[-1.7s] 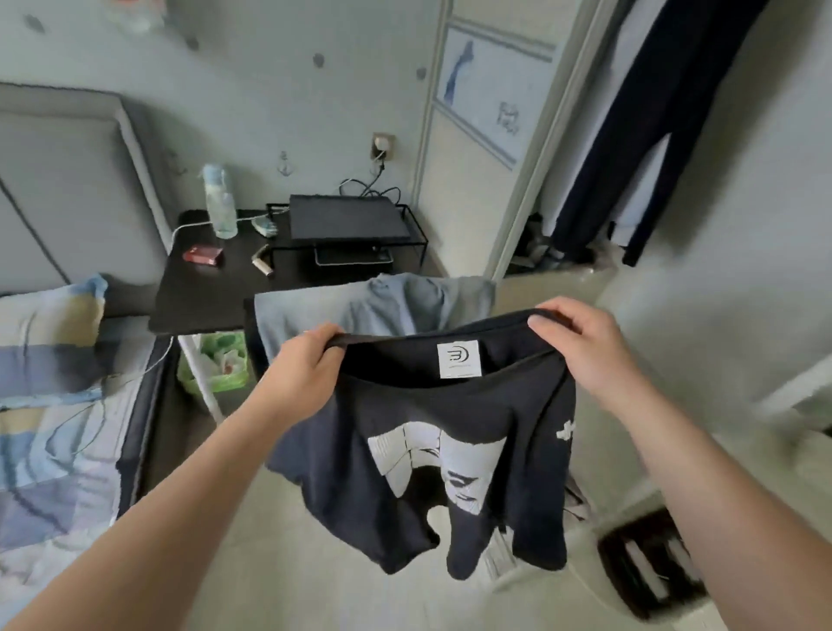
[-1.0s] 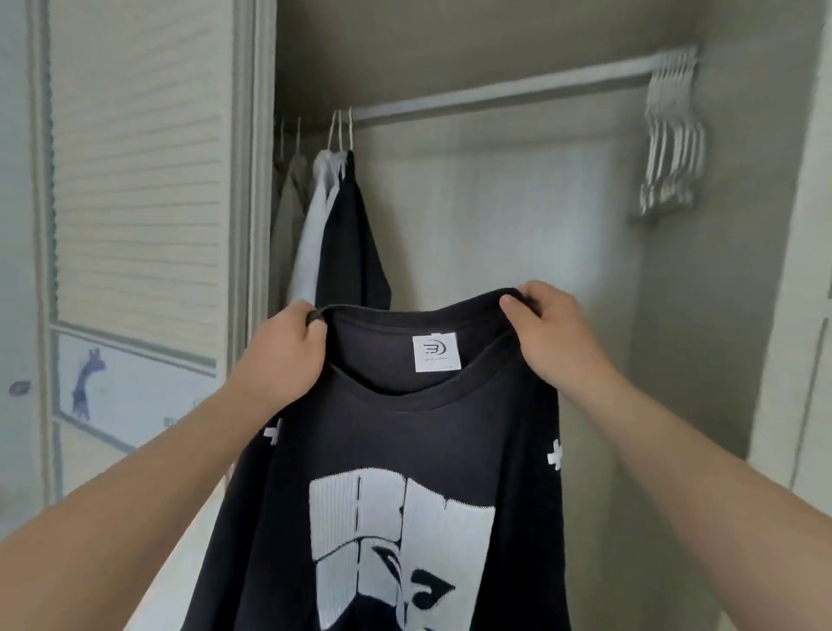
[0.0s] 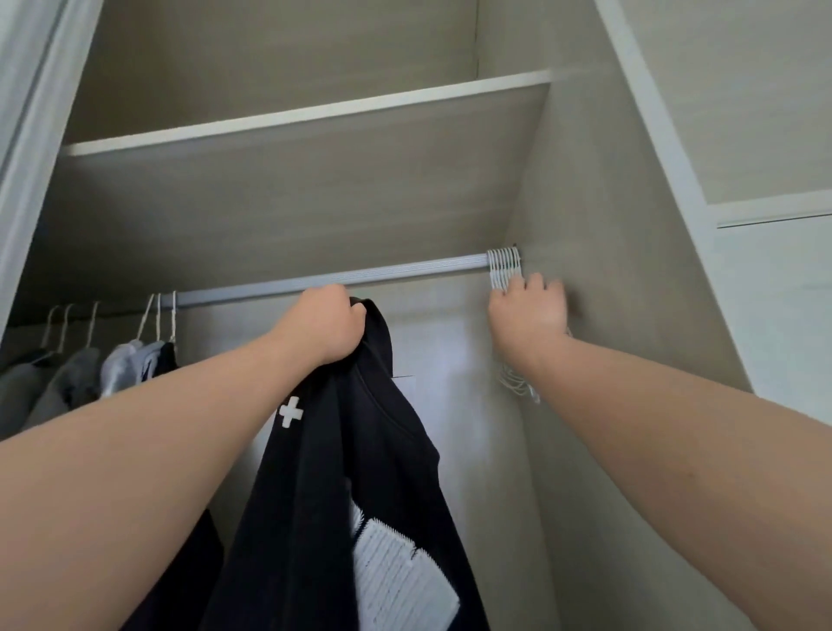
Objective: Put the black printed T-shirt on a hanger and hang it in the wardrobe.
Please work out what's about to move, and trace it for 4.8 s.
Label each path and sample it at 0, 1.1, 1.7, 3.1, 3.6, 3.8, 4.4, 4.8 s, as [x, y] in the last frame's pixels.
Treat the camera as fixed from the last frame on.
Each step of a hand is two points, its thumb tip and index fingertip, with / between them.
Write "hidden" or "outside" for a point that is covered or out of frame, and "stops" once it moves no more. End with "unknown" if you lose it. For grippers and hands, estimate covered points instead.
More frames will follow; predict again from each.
black printed T-shirt: [345, 501] [233, 552] outside hidden hidden hidden hidden hidden
white wire hanger: hidden [369, 308] [239, 438] hidden hidden hidden hidden hidden
left hand: [348, 300]/[337, 321] [217, 298]/[213, 330] outside unknown
right hand: [510, 307]/[504, 291] [424, 353]/[417, 350] [261, 289]/[225, 280] unknown

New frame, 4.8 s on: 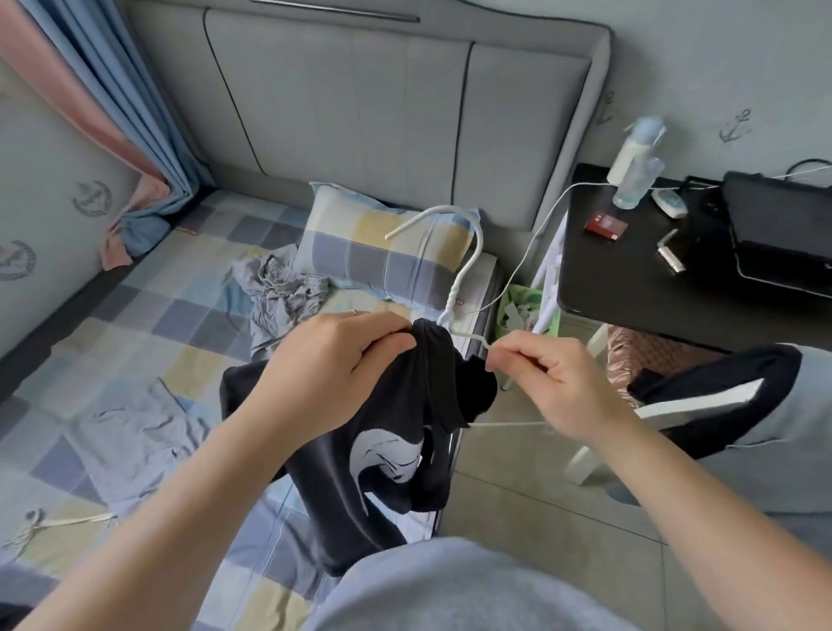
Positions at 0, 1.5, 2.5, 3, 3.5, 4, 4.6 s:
black printed T-shirt: [377, 449] [378, 443] [432, 441] [424, 453] [433, 458] [447, 453] [423, 435]
white wire hanger: [455, 351] [419, 373] [479, 367] [487, 391] [482, 388] [467, 381] [418, 344]
left hand: [406, 330]/[405, 340] [367, 376]/[383, 389] [334, 365]/[320, 382] [312, 377]/[333, 372] [322, 376]/[337, 367] [370, 374]/[382, 370] [311, 361]/[320, 356]
right hand: [494, 352]/[483, 367] [459, 361]/[445, 367] [504, 348]/[508, 371] [496, 386]/[505, 413] [491, 373]/[506, 411] [467, 376]/[470, 387] [562, 383]/[561, 380]

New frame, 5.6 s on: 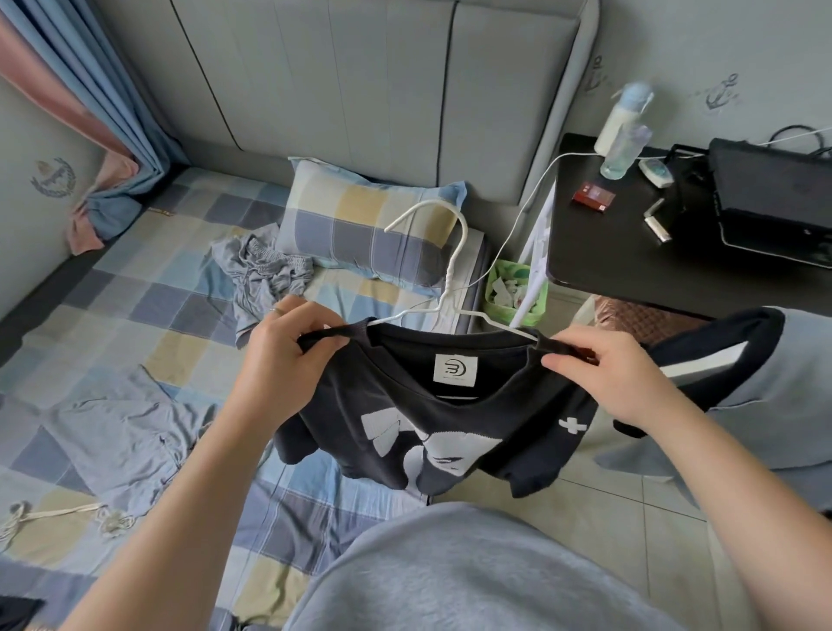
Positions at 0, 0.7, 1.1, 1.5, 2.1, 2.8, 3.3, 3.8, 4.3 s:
black printed T-shirt: [429, 416] [645, 489] outside outside hidden hidden hidden hidden hidden
white wire hanger: [442, 323] [740, 429] outside outside hidden hidden hidden hidden hidden
left hand: [338, 338]/[341, 332] [587, 364]/[566, 367] outside outside outside unknown
right hand: [541, 359]/[539, 364] outside outside unknown

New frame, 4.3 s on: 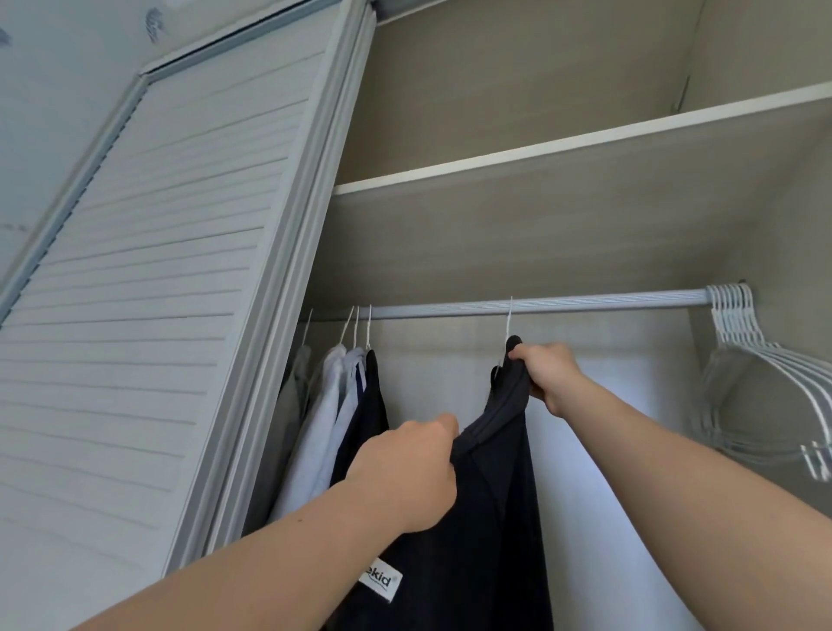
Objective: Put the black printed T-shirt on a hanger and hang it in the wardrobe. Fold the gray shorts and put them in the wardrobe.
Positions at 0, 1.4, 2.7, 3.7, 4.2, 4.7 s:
black printed T-shirt: [474, 527] [332, 518] hidden hidden hidden hidden
white wire hanger: [508, 345] [376, 356] hidden hidden hidden hidden
left hand: [445, 454]/[446, 448] [284, 459]/[293, 454] unknown
right hand: [511, 360]/[518, 361] [369, 390]/[365, 382] unknown

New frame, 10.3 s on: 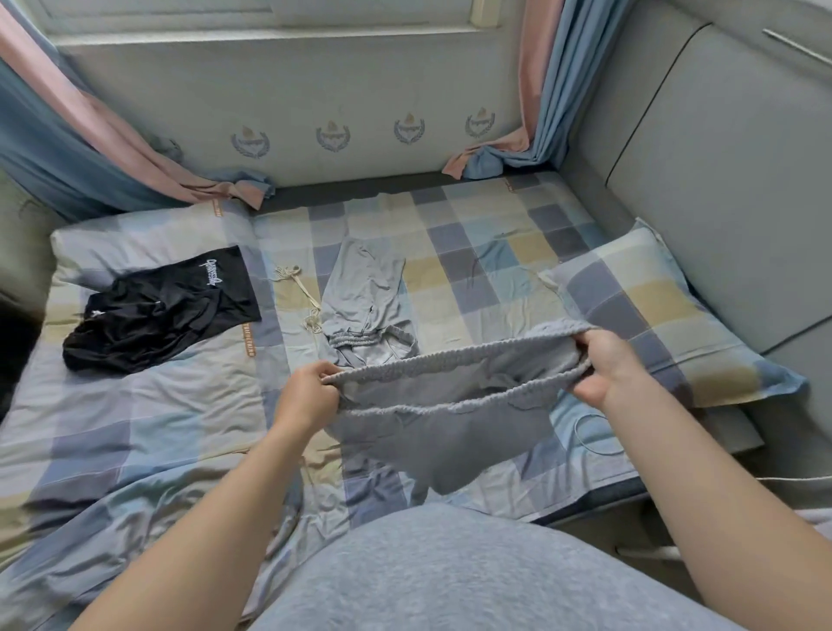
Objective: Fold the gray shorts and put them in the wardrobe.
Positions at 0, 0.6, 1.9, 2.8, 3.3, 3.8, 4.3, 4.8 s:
gray elastic-waist shorts: [449, 416] [428, 428] [422, 405] [422, 402] [426, 398] [420, 415] [441, 412] [459, 367]
left hand: [322, 397]/[345, 388] [292, 393]/[300, 388] [302, 380]/[304, 355] [347, 342]/[360, 344] [433, 384]/[425, 349] [389, 369]/[398, 345] [389, 358]/[392, 344] [411, 379]/[412, 363]
right hand: [560, 333]/[541, 327] [566, 376]/[537, 356] [536, 350]/[529, 334] [487, 342]/[481, 342] [446, 358]/[429, 358] [473, 393]/[455, 374] [472, 366]/[473, 345] [489, 378]/[492, 352]

